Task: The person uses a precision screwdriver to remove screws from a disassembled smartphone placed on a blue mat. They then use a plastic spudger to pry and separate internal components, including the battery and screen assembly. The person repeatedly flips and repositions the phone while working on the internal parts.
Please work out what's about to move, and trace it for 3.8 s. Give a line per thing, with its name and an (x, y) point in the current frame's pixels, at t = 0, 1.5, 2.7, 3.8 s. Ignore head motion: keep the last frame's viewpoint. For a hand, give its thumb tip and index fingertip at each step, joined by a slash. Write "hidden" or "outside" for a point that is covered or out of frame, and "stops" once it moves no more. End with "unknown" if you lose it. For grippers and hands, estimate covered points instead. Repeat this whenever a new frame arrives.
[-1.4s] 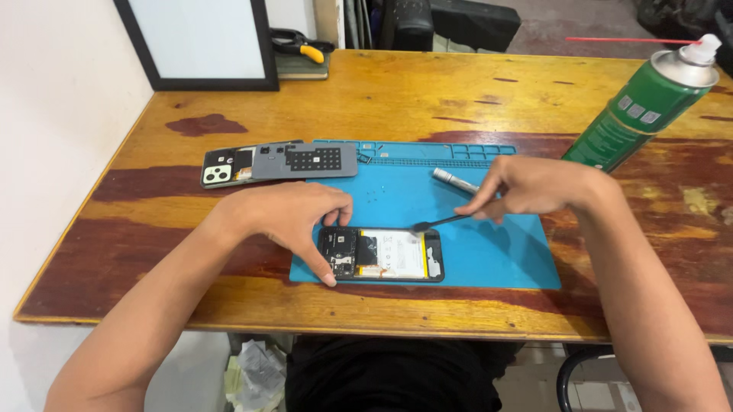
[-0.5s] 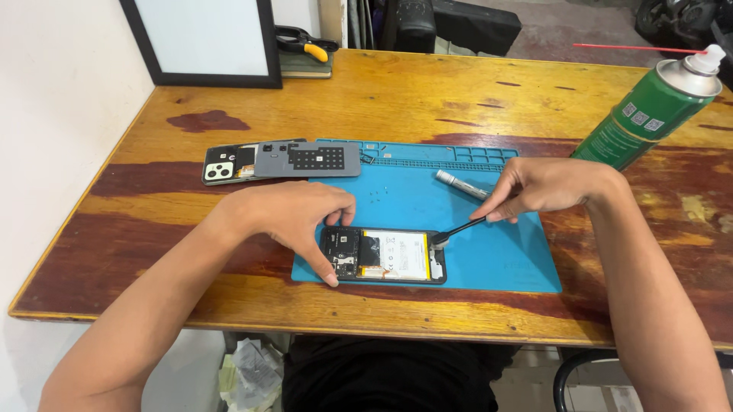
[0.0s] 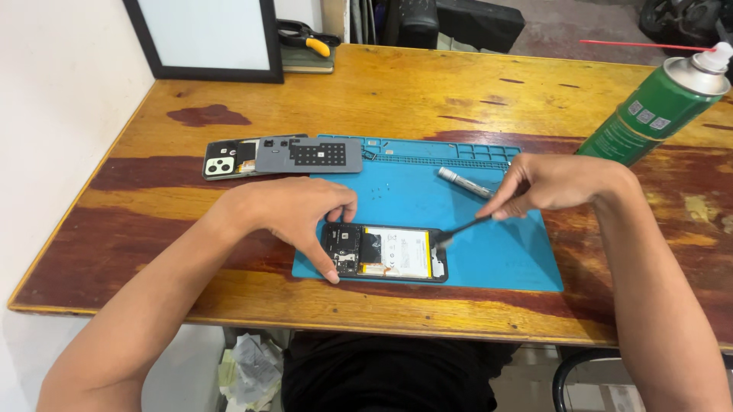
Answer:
small black cleaning brush: (473, 223) (422, 228) (379, 219) (394, 218)
right hand: (494, 223)/(484, 220) (441, 230)/(422, 226) (400, 231)/(379, 216) (413, 226)/(380, 216)

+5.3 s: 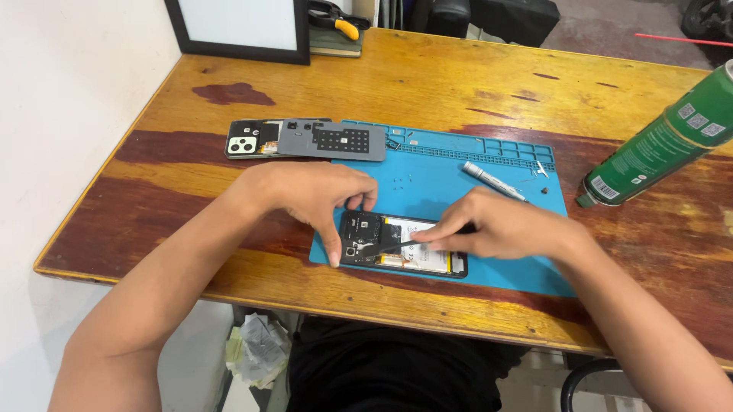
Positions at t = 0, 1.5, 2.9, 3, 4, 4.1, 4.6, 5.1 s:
small black cleaning brush: (415, 241) (413, 245) (417, 244) (411, 243) (405, 240) (383, 249) (410, 238) (432, 242)
left hand: (328, 264)/(360, 210) (331, 255)/(362, 209) (331, 256)/(362, 210) (331, 256)/(362, 210) (371, 201)/(367, 207) (373, 201)/(366, 203) (376, 214)/(363, 205) (375, 216)/(363, 206)
right hand: (438, 255)/(407, 240) (434, 254)/(395, 239) (432, 258)/(402, 244) (432, 254)/(403, 240) (417, 246)/(387, 232) (406, 257)/(381, 244) (419, 246)/(409, 237) (432, 253)/(422, 241)

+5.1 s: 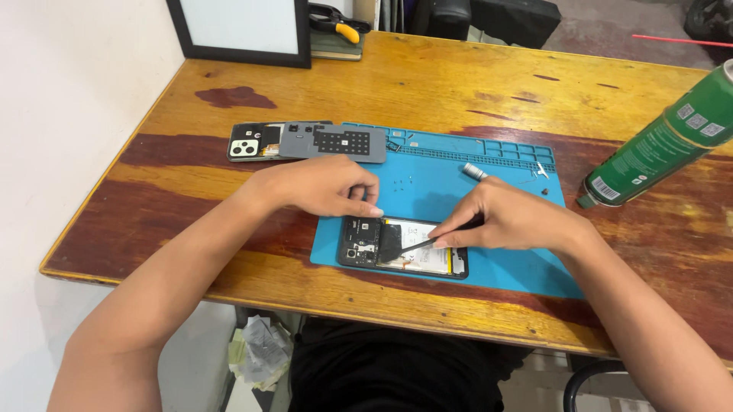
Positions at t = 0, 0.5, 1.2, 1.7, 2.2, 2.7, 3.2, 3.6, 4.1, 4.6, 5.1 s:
black smartphone with exposed battery: (402, 246) (404, 246) (406, 247) (404, 248) (404, 248) (399, 248) (389, 249) (399, 217) (409, 208) (391, 178) (395, 179)
small black cleaning brush: (431, 240) (450, 251) (454, 255) (455, 257) (461, 216) (455, 184) (465, 209) stops
left hand: (375, 217)/(363, 208) (376, 218)/(363, 208) (378, 218)/(364, 208) (377, 217)/(363, 206) (376, 222)/(364, 208) (381, 224)/(361, 208) (384, 221)/(358, 208) (379, 183)/(377, 204) (392, 217)/(384, 195) (391, 160)/(389, 155) (395, 161)/(386, 155)
right hand: (432, 253)/(423, 241) (460, 255)/(490, 247) (468, 257)/(502, 247) (468, 259)/(501, 248) (468, 224)/(509, 217) (468, 192)/(482, 178) (412, 283)/(398, 229) (432, 231)/(428, 220) (448, 207)/(442, 199) (448, 201)/(434, 190) (448, 206)/(433, 194)

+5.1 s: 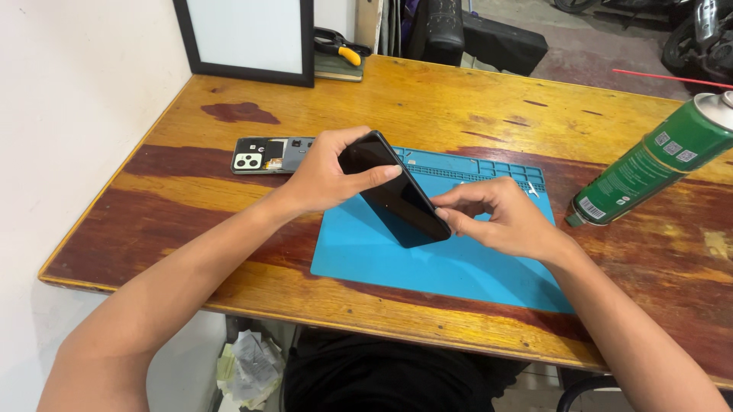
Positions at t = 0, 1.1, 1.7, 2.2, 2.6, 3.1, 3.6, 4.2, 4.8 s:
black smartphone with exposed battery: (395, 190) (395, 186) (407, 197) (410, 195) stops
left hand: (395, 174)/(386, 168) (395, 159)/(398, 127) (404, 252)/(420, 156) (402, 250)/(424, 144) (407, 254)/(426, 147) (408, 253)/(423, 145) (413, 256)/(427, 148) (421, 254)/(431, 146) (413, 229)/(433, 149)
right hand: (444, 218)/(430, 206) (424, 210)/(424, 178) (415, 254)/(421, 171) (416, 233)/(436, 164) (417, 234)/(430, 173) (417, 234)/(428, 181) (420, 231)/(432, 182) (427, 229)/(433, 182) (423, 229)/(438, 178)

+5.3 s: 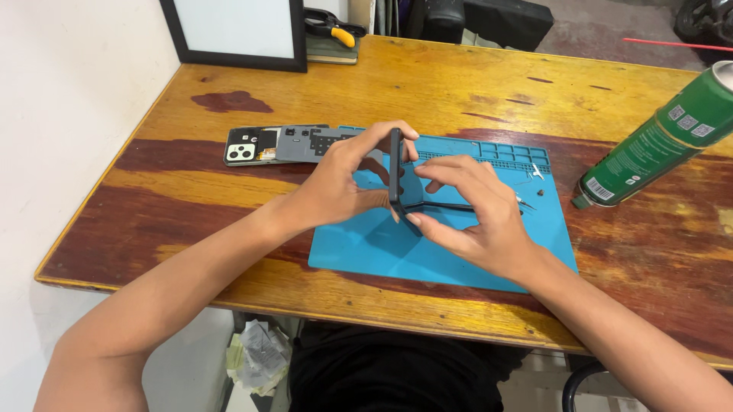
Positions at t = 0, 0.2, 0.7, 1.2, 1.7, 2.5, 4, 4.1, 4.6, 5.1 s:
black smartphone with exposed battery: (404, 183) (405, 182) (404, 173) (408, 172) (404, 170) (378, 160) (397, 154) (397, 155) (369, 155) (367, 164)
left hand: (405, 202)/(417, 135) (406, 197)/(416, 132) (405, 182)/(411, 125) (412, 181)/(414, 128) (409, 175)/(411, 132) (379, 122)/(381, 129) (390, 145)/(396, 144) (388, 145)/(397, 144) (384, 148)/(359, 130) (400, 148)/(371, 134)
right hand: (413, 221)/(420, 172) (413, 217)/(419, 165) (422, 225)/(416, 156) (431, 229)/(423, 134) (433, 232)/(415, 154) (431, 201)/(405, 176) (404, 216)/(428, 145) (402, 217)/(430, 143) (394, 219)/(408, 181) (391, 240)/(391, 194)

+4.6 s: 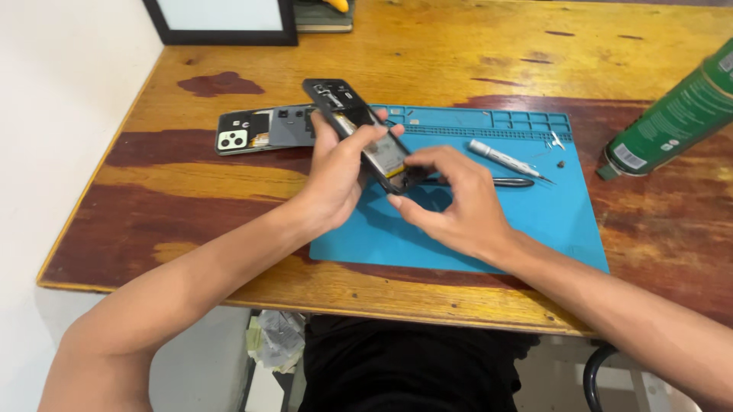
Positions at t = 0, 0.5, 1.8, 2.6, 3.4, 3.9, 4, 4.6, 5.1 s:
black smartphone with exposed battery: (364, 135) (362, 147) (387, 149) (402, 162) (411, 172) (418, 175) (419, 175) (411, 171) (411, 172)
left hand: (380, 127)/(352, 109) (395, 125)/(365, 112) (405, 152)/(394, 115) (420, 181)/(414, 132) (427, 201)/(421, 145) (429, 205)/(424, 152) (430, 204)/(426, 150) (424, 196)/(421, 136) (423, 201)/(423, 130)
right hand: (395, 203)/(408, 160) (393, 226)/(389, 177) (421, 190)/(424, 176) (436, 178)/(438, 147) (453, 179)/(449, 137) (461, 173)/(457, 142) (466, 171)/(462, 142) (454, 152)/(449, 126) (467, 151)/(437, 110)

